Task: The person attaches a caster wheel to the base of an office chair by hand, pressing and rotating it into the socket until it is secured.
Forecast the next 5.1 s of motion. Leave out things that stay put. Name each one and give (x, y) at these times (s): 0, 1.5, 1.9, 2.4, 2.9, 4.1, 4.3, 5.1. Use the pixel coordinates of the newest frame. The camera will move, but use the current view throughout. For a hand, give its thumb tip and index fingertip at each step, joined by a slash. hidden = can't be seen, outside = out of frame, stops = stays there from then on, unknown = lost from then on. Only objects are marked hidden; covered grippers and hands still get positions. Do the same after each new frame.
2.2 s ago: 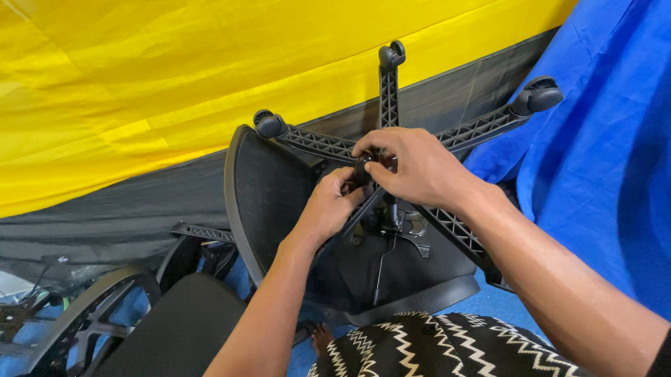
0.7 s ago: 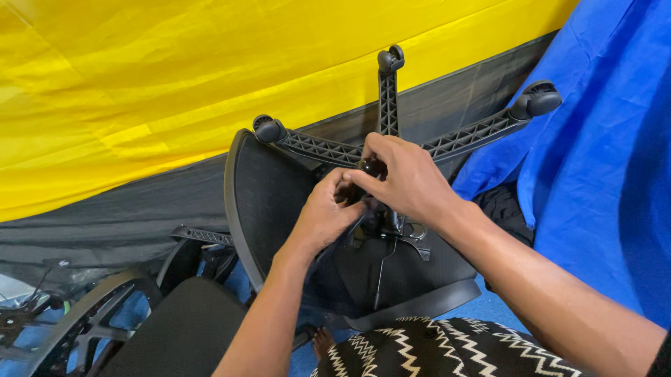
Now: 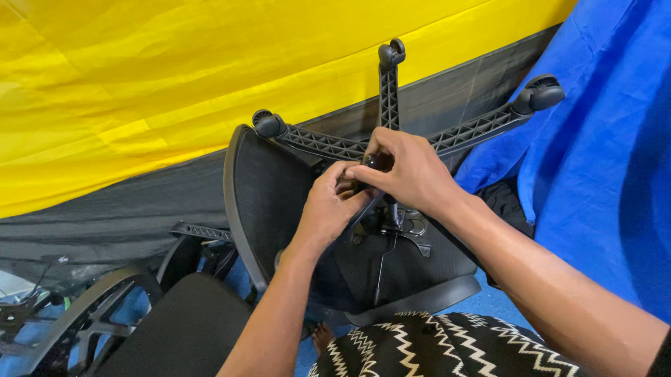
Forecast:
right hand: (353, 172)/(379, 164) (368, 185)/(357, 157) (354, 194)/(360, 166) (370, 164)/(395, 161) (364, 172)/(375, 166) (367, 178)/(384, 165) (368, 174)/(391, 168) (380, 173)/(372, 144)

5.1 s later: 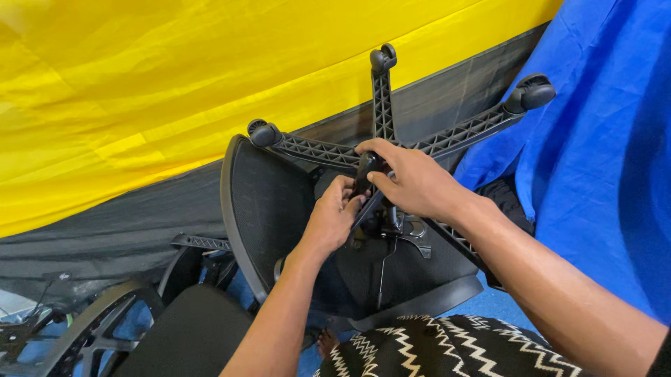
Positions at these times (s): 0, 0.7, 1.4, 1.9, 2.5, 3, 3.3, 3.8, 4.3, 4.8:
black caster wheel: (368, 168) (381, 163) (383, 167) (373, 171) (381, 167) (381, 169) (380, 167) (380, 169) (370, 168) (371, 172)
right hand: (372, 178)/(364, 148) (374, 170)/(374, 148) (368, 175)/(380, 164) (373, 183)/(371, 159) (375, 176)/(370, 157) (371, 186)/(374, 160) (366, 175)/(383, 164) (368, 180)/(379, 168) (373, 178)/(363, 150) (363, 190)/(367, 163)

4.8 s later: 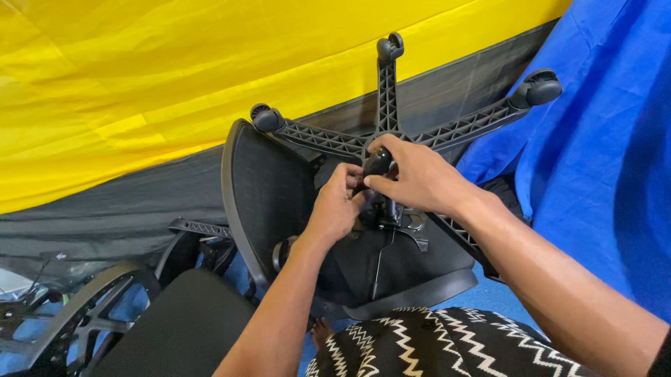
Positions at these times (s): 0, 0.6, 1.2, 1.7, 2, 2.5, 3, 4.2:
black caster wheel: (377, 163) (382, 167) (367, 168) (368, 168) (362, 165) (365, 172) (370, 171) (377, 169)
left hand: (373, 191)/(363, 174) (371, 198)/(366, 176) (361, 196)/(358, 179) (364, 197)/(352, 184) (358, 196)/(356, 177) (360, 195)/(359, 176) (362, 191)/(358, 177) (369, 196)/(358, 180)
right hand: (370, 181)/(374, 154) (374, 183)/(383, 150) (354, 185)/(360, 141) (353, 179)/(371, 162) (361, 177)/(360, 152) (368, 183)/(353, 160) (365, 187)/(367, 149) (364, 173)/(382, 150)

